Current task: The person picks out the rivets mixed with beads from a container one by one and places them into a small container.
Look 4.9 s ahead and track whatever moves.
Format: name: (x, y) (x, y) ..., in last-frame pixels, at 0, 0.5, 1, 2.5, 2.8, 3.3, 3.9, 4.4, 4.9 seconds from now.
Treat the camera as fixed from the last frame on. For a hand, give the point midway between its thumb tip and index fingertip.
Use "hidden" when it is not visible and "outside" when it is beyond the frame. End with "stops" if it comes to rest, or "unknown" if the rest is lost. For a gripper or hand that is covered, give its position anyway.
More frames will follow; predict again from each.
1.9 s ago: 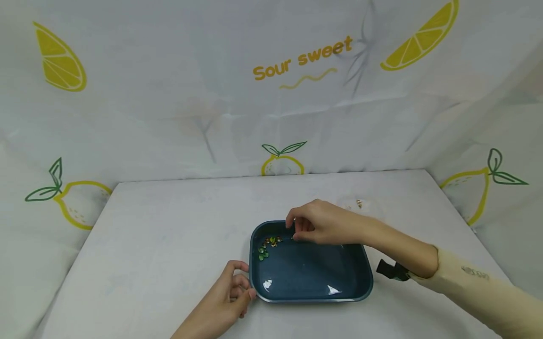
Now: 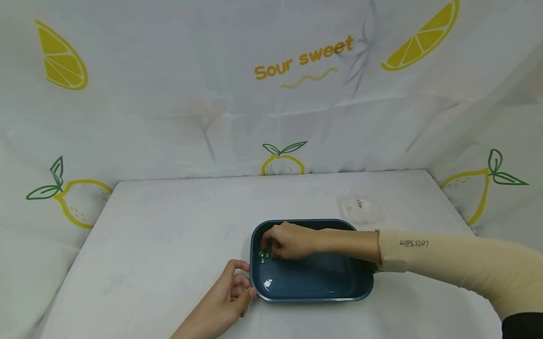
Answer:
small metal rivet: hidden (270, 246) (277, 250) (306, 224) (326, 212) (351, 199) (364, 192) (367, 193) (366, 196)
right hand: (273, 254) (280, 257) (287, 258) (315, 229) (335, 217) (361, 203) (372, 198) stops

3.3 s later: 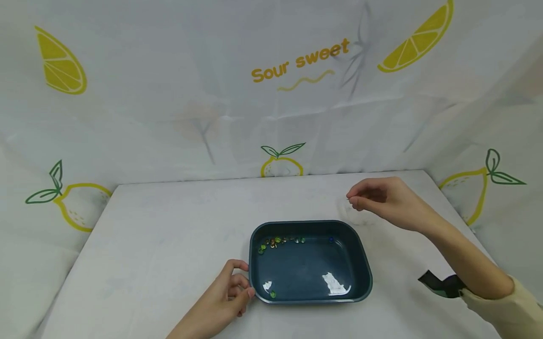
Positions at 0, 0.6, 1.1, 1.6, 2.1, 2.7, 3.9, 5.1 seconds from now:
small metal rivet: (349, 200) (362, 193) (365, 194) (364, 197) (365, 199) hidden hidden hidden
right hand: (359, 204) (370, 198) (374, 198) (373, 200) (373, 201) (366, 200) (318, 223) (296, 247)

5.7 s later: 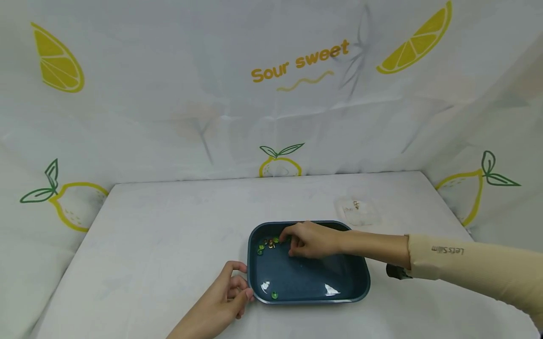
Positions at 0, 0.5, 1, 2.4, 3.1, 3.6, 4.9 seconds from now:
small metal rivet: (282, 241) (286, 249) (287, 258) (283, 256) (296, 236) (307, 222) (353, 191)
right hand: (290, 250) (292, 255) (294, 263) (291, 258) (306, 240) (316, 227) (363, 195)

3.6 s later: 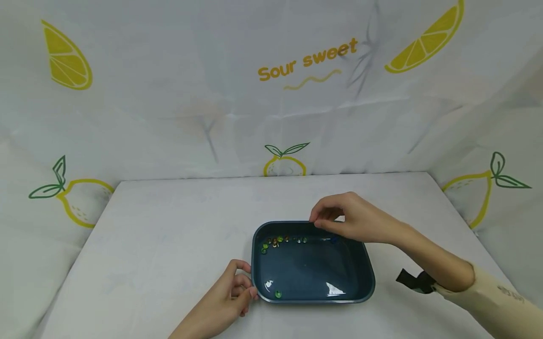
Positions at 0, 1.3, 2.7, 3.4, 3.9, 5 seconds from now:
small metal rivet: (312, 222) (359, 191) (361, 201) (361, 202) hidden hidden
right hand: (321, 227) (369, 195) (373, 205) (373, 205) (366, 204) (309, 235)

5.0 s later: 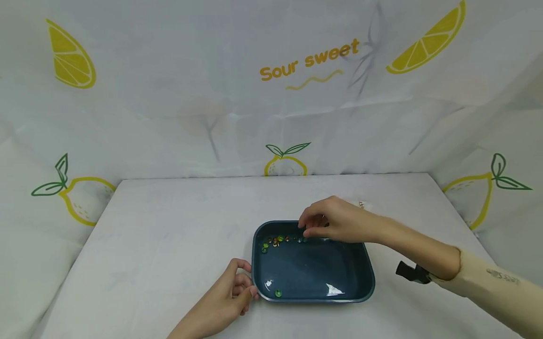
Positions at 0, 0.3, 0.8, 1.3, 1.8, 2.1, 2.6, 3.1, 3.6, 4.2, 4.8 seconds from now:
small metal rivet: (276, 245) (276, 245) (276, 245) (276, 245) (277, 250) (280, 254) (281, 257) (280, 253) (286, 239) (300, 227) (318, 219)
right hand: (310, 235) (295, 239) (283, 246) (282, 249) (284, 253) (286, 257) (288, 259) (286, 253) (295, 241) (310, 231) (327, 222)

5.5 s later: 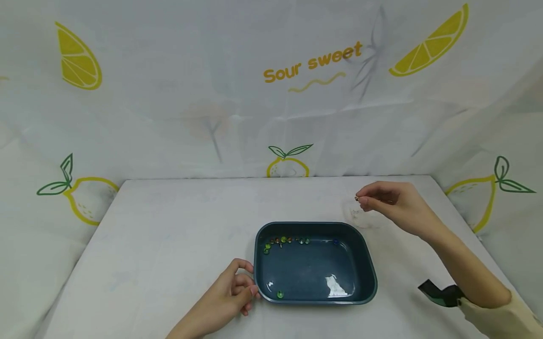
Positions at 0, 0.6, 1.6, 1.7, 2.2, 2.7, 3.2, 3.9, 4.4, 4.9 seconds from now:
small metal rivet: (357, 198) (369, 199) hidden hidden hidden hidden hidden hidden hidden hidden
right hand: (366, 202) (379, 200) (377, 199) (376, 198) (369, 198) (342, 208) (317, 220) (292, 234) (286, 245) (287, 250)

